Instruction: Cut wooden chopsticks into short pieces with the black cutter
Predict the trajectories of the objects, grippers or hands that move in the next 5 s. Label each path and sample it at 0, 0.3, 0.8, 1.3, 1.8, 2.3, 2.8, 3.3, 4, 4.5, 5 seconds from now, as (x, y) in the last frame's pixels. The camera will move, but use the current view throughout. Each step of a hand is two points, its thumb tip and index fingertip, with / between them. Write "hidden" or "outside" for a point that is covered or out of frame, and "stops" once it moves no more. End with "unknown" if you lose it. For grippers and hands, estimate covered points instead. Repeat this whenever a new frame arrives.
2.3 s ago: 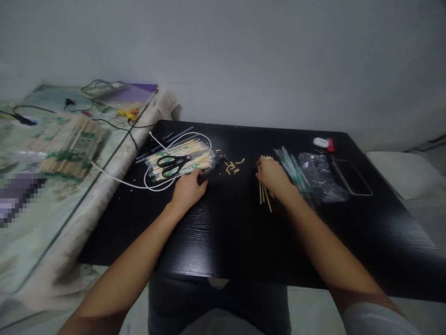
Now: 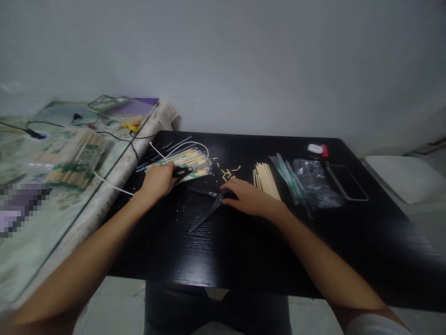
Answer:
black-handled scissors: (180, 171) (181, 168) (191, 171) (215, 166) (216, 170) (222, 175) (221, 177) (221, 177) (199, 165) (185, 170) (178, 171)
clear and green chopstick wrapper: hidden hidden (196, 173) (221, 176) (245, 184) (260, 176) (259, 178) (259, 179) (257, 180) (244, 184) (235, 189)
wooden chopstick: hidden hidden (196, 173) (222, 176) (246, 184) (260, 176) (259, 178) (260, 179) (258, 180) (244, 184) (235, 189)
wooden chopstick: hidden hidden (195, 172) (221, 175) (245, 184) (259, 177) (258, 179) (258, 179) (257, 180) (243, 185) (234, 189)
left hand: (176, 176)/(174, 170) (177, 174)/(176, 167) (184, 178)/(185, 174) (221, 184)/(206, 178) (219, 187)/(206, 180) (220, 194)/(207, 182) (218, 193)/(208, 185) (219, 195)/(208, 186) (194, 177)/(192, 173) (181, 174)/(185, 172) (210, 179)/(210, 177)
right hand: (223, 201)/(218, 192) (223, 197)/(218, 191) (226, 189)/(223, 186) (226, 171)/(223, 168) (237, 164)/(233, 152) (248, 156)/(241, 159) (244, 160)/(239, 163) (243, 160)/(237, 162) (241, 160)/(238, 160) (229, 174)/(232, 182) (224, 184)/(228, 187)

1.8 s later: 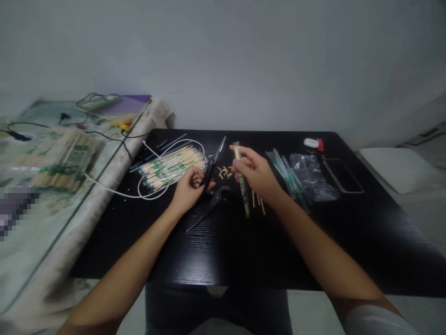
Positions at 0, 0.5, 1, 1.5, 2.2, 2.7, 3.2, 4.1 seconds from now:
black-handled scissors: (212, 167) (218, 172) (217, 175) (217, 175) (194, 163) (180, 169) (173, 170) (173, 170)
clear and green chopstick wrapper: (242, 181) (256, 172) (255, 175) (255, 175) (254, 176) (240, 181) (231, 186) (217, 182)
wooden chopstick: (242, 181) (257, 172) (256, 175) (256, 175) (255, 176) (240, 181) (231, 186) (219, 182)
wooden chopstick: (241, 181) (255, 173) (255, 175) (255, 176) (253, 177) (240, 182) (231, 187) (218, 183)
left hand: (215, 185)/(202, 178) (217, 192)/(204, 180) (215, 191)/(204, 183) (216, 192)/(204, 184) (190, 175)/(188, 172) (176, 173)/(180, 171) (205, 177)/(206, 175) (204, 173)/(202, 173)
right hand: (233, 160)/(229, 148) (244, 152)/(237, 155) (240, 156)/(235, 160) (239, 156)/(233, 159) (237, 156)/(233, 157) (225, 171)/(228, 179) (220, 182)/(225, 184) (218, 186)/(219, 191)

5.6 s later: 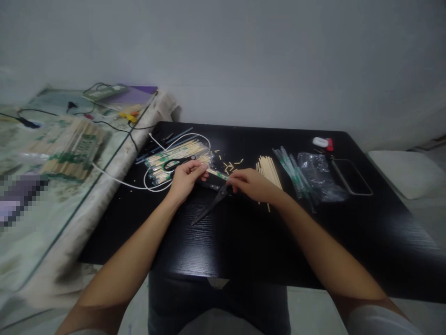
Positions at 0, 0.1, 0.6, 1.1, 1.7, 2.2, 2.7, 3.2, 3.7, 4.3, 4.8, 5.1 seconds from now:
clear and green chopstick wrapper: (223, 177) (223, 177) (223, 177) (223, 180) (224, 173) (220, 176) (219, 178) (220, 181) (222, 177) (300, 171) (293, 171) (293, 171)
wooden chopstick: (223, 177) (223, 177) (221, 176) (221, 179) (220, 170) (215, 173) (214, 174) (213, 174) (214, 173) (212, 168) (241, 189) (243, 208)
wooden chopstick: (222, 178) (222, 178) (221, 177) (220, 179) (219, 171) (215, 174) (213, 175) (212, 175) (214, 174) (212, 169) (240, 190) (244, 215)
left hand: (209, 166)/(207, 168) (209, 166)/(207, 169) (207, 166)/(207, 171) (212, 172)/(209, 177) (208, 167)/(208, 167) (212, 170)/(210, 172) (215, 172)/(212, 175) (221, 178)/(219, 181) (205, 163)/(212, 171) (188, 157)/(197, 162) (238, 204)/(245, 196) (245, 232)/(249, 224)
right hand: (229, 180)/(230, 190) (229, 181)/(229, 190) (228, 181)/(232, 191) (232, 182)/(239, 193) (231, 177)/(229, 185) (226, 181)/(229, 191) (224, 182)/(228, 193) (222, 181)/(226, 194) (226, 181)/(227, 191) (293, 162)/(293, 159) (243, 179)/(239, 182) (238, 196)/(243, 193)

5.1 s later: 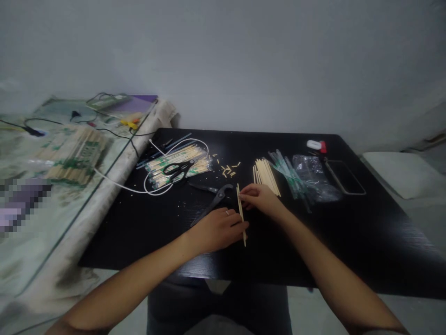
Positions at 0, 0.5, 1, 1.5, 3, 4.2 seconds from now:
black cutter: (216, 197) (218, 195) (212, 187) (230, 178) (234, 182) (233, 184)
wooden chopstick: (241, 209) (248, 210) (259, 198) stops
left hand: (243, 234)/(247, 226) (212, 219)/(213, 185) (196, 200)/(201, 190) (223, 191)/(224, 181) (223, 197)/(227, 189) (221, 198)/(224, 193)
right hand: (236, 198)/(241, 195) (241, 195)/(240, 182) (248, 181)/(241, 175) (249, 185)/(243, 179) (247, 188)/(242, 187) (243, 188)/(245, 190)

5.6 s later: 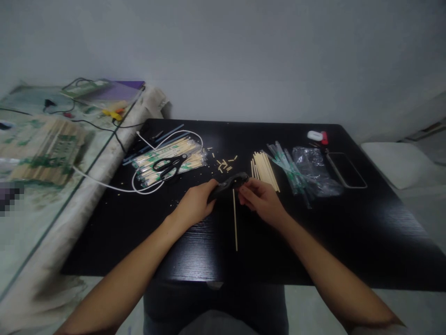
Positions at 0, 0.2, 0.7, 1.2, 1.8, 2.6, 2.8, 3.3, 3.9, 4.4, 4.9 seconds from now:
black cutter: (227, 185) (228, 186) (228, 190) (227, 186) (225, 188) (220, 182) (218, 178) (210, 174) (181, 159) (189, 160) (196, 157)
wooden chopstick: (252, 171) (252, 171) (252, 171) (252, 171) (252, 171) (252, 171) (252, 171) (252, 171) (254, 181) (249, 183) (228, 190)
wooden chopstick: (254, 200) (255, 200) (253, 202) (253, 204) (253, 208) (253, 211) (253, 211) (222, 191) (213, 188) (211, 193) (218, 189)
left hand: (214, 196)/(219, 193) (214, 197)/(220, 188) (211, 199)/(221, 190) (215, 197)/(218, 196) (219, 197)/(216, 200) (219, 192)/(209, 200) (217, 187)/(209, 195) (222, 187)/(224, 187) (204, 170)/(200, 173) (208, 172)/(203, 179) (217, 174)/(209, 176)
right hand: (238, 186)/(238, 192) (238, 188)/(239, 192) (239, 190)/(237, 200) (238, 187)/(237, 193) (235, 185)/(234, 192) (236, 184)/(234, 191) (236, 185)/(233, 190) (246, 176)/(249, 178) (245, 179)/(247, 178) (256, 187)/(252, 182) (229, 195)/(225, 197)

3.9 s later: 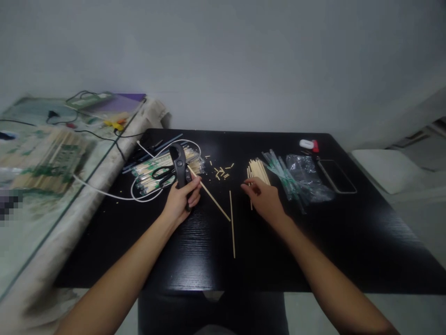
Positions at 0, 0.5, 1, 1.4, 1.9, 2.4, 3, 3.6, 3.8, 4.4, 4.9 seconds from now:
black cutter: (180, 167) (187, 168) (195, 165) (203, 162) (197, 168) (198, 167) (198, 166) (199, 164) (198, 164) (200, 165) (197, 181)
wooden chopstick: (249, 187) (246, 190) (225, 196) (214, 186) (210, 190) (209, 191) (208, 191) (210, 190) (209, 190) (211, 191) (211, 194)
left hand: (202, 178)/(199, 180) (206, 179)/(202, 186) (214, 181)/(207, 183) (217, 179)/(212, 177) (215, 184)/(211, 183) (213, 181)/(211, 185) (213, 183)/(211, 182) (215, 181)/(212, 179) (215, 181)/(211, 181) (205, 181)/(206, 175) (178, 195)/(187, 169)
right hand: (242, 186)/(244, 185) (252, 194)/(249, 189) (226, 202)/(223, 204) (212, 198)/(210, 198) (211, 198)/(208, 201) (209, 197)/(207, 200) (207, 193)/(205, 195) (209, 193)/(207, 194) (208, 193)/(207, 195) stops

